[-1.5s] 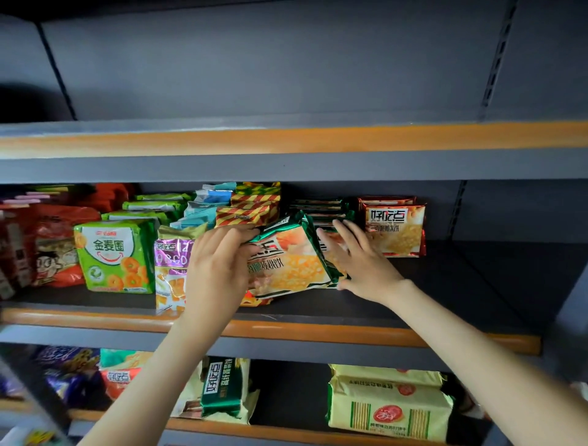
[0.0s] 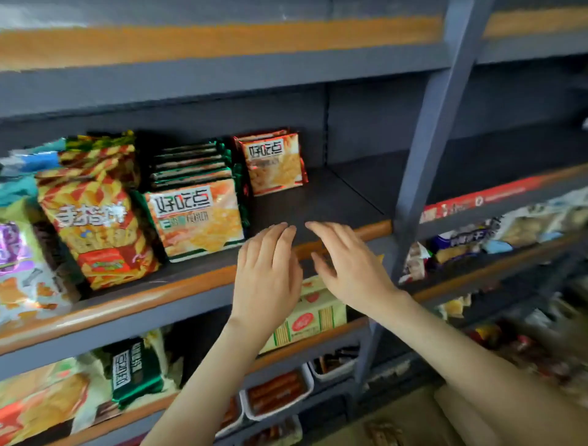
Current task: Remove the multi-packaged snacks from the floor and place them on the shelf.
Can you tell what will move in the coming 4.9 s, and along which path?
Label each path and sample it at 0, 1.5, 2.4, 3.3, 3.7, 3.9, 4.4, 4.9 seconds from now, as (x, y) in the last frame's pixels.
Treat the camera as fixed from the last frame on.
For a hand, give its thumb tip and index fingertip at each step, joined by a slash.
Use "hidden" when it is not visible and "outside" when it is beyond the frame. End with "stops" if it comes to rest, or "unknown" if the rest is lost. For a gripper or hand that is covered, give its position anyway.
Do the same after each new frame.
red-edged biscuit pack: hidden outside (456, 434) (515, 262) (369, 199) (316, 181) (272, 177) (275, 172)
left hand: (290, 258)/(288, 229) outside (459, 430)/(455, 423) (514, 271)/(481, 241) (270, 242)/(243, 206) (232, 234)/(222, 193) (237, 221)/(229, 180) (237, 221)/(231, 180)
right hand: (312, 253)/(307, 223) outside outside/(467, 416) (523, 282)/(575, 239) (378, 217)/(412, 161) (333, 191)/(337, 143) (279, 196)/(283, 137) (287, 186)/(277, 134)

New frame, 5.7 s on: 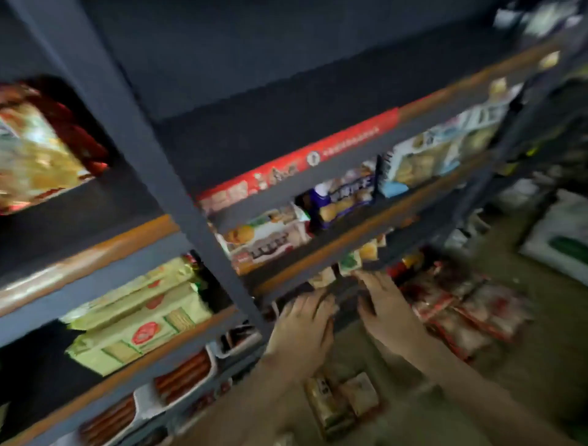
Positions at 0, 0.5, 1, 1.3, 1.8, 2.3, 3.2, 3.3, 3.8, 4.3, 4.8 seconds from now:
red-edged biscuit pack: hidden (376, 374) (364, 391) (363, 391) (361, 373) (391, 325) (104, 300) outside outside outside outside
left hand: (332, 327)/(335, 302) (347, 385)/(350, 371) (334, 401)/(335, 393) (326, 404)/(332, 394) (360, 371)/(355, 371) (385, 327)/(378, 317) outside outside outside outside (134, 283)/(122, 249)
right hand: (356, 298)/(350, 269) (391, 424)/(398, 397) (347, 405)/(364, 379) (344, 407)/(362, 383) (351, 391)/(363, 366) (394, 334)/(404, 311) (149, 293)/(94, 252) (38, 301)/outside (10, 193)/outside (21, 205)/outside (125, 258)/(104, 224)

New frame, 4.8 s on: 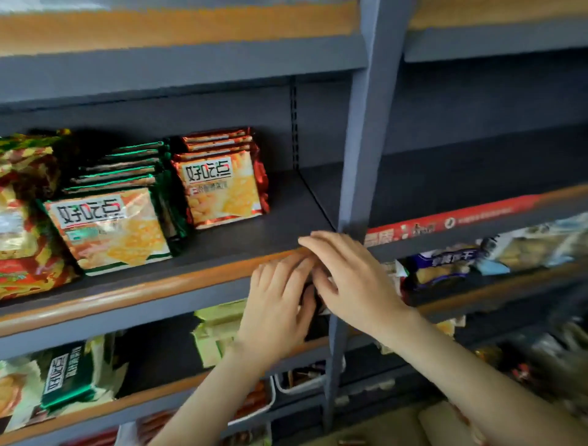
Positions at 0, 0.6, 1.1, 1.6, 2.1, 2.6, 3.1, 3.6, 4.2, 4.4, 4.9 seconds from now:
red-edged biscuit pack: hidden outside outside outside outside outside (465, 425) outside (416, 232) (274, 238) (229, 207)
left hand: (310, 287)/(313, 258) (446, 419)/(444, 405) outside outside outside outside (463, 423)/(451, 396) (563, 308)/(570, 279) (370, 266)/(378, 206) (240, 264)/(215, 217) (208, 225)/(203, 190)
right hand: (315, 265)/(303, 236) outside/(525, 432) outside outside outside outside (471, 441)/(478, 420) outside (434, 264)/(475, 207) (299, 267)/(295, 207) (244, 220)/(249, 150)

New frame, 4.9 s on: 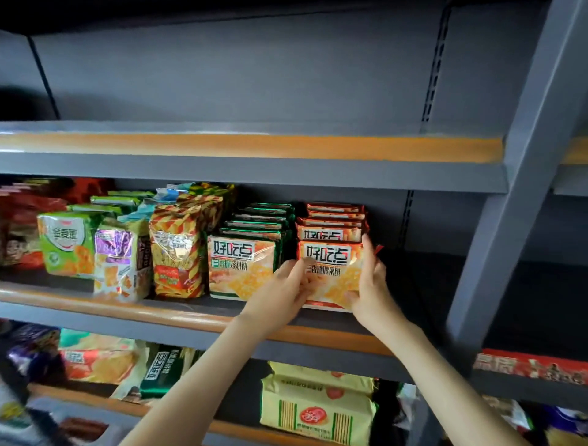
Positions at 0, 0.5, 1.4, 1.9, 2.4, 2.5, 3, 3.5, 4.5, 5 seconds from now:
red-edged biscuit pack: (331, 274) (325, 266) stops
Want Want rice cracker bag: outside outside outside outside outside outside outside outside outside (336, 261)
left hand: (310, 285)/(314, 254) (296, 284)/(314, 243) outside outside outside outside outside outside outside (300, 297)/(281, 237)
right hand: (341, 290)/(364, 232) (334, 292)/(343, 233) outside outside outside outside outside outside outside (327, 301)/(382, 237)

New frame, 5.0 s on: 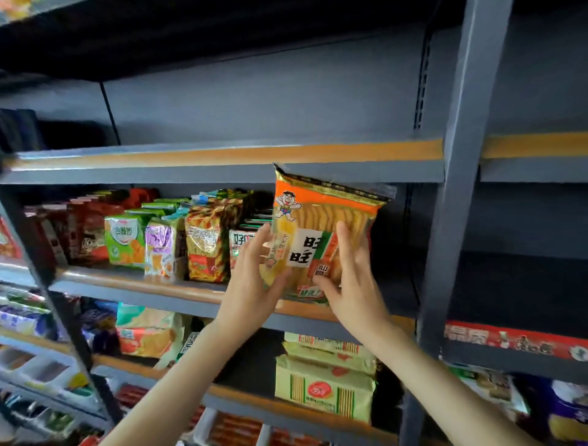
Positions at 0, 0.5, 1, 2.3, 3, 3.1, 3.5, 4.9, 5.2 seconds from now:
Want Want rice cracker bag: (317, 239) (361, 244) (394, 234) (395, 222) (386, 220) (380, 220) (387, 218) hidden hidden
left hand: (292, 268)/(272, 219) (343, 268)/(345, 228) (334, 294)/(347, 238) (336, 285)/(351, 232) (322, 287)/(348, 236) (322, 287)/(346, 236) (321, 287)/(346, 236) outside outside
right hand: (314, 273)/(345, 217) (331, 254)/(397, 203) (373, 231)/(428, 205) (382, 243)/(382, 201) (368, 242)/(394, 202) (366, 242)/(388, 201) (376, 247)/(383, 206) outside outside

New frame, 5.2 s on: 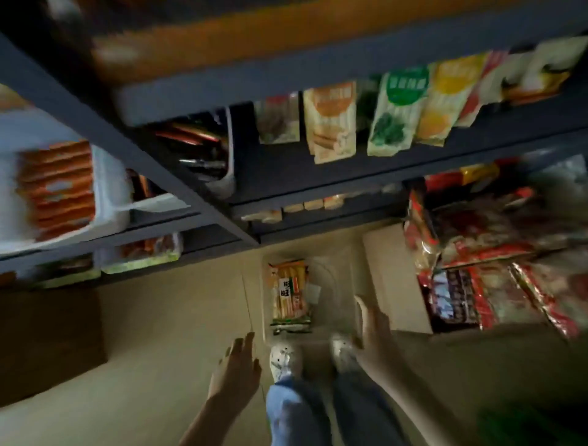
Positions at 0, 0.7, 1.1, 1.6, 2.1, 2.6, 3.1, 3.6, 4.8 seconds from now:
Want Want rice cracker bag: (289, 292) (292, 287) (293, 288) (340, 285) hidden hidden hidden hidden hidden
Want Want rice cracker bag: hidden hidden (295, 327) (326, 340) outside hidden hidden hidden hidden
left hand: (256, 357)/(251, 327) (289, 315)/(282, 297) (287, 309)/(288, 293) (329, 305)/(316, 273) (374, 397)/(350, 195) unknown
right hand: (350, 333)/(357, 294) (287, 315)/(299, 282) (290, 308)/(299, 279) (339, 321)/(349, 282) outside/(518, 170) unknown

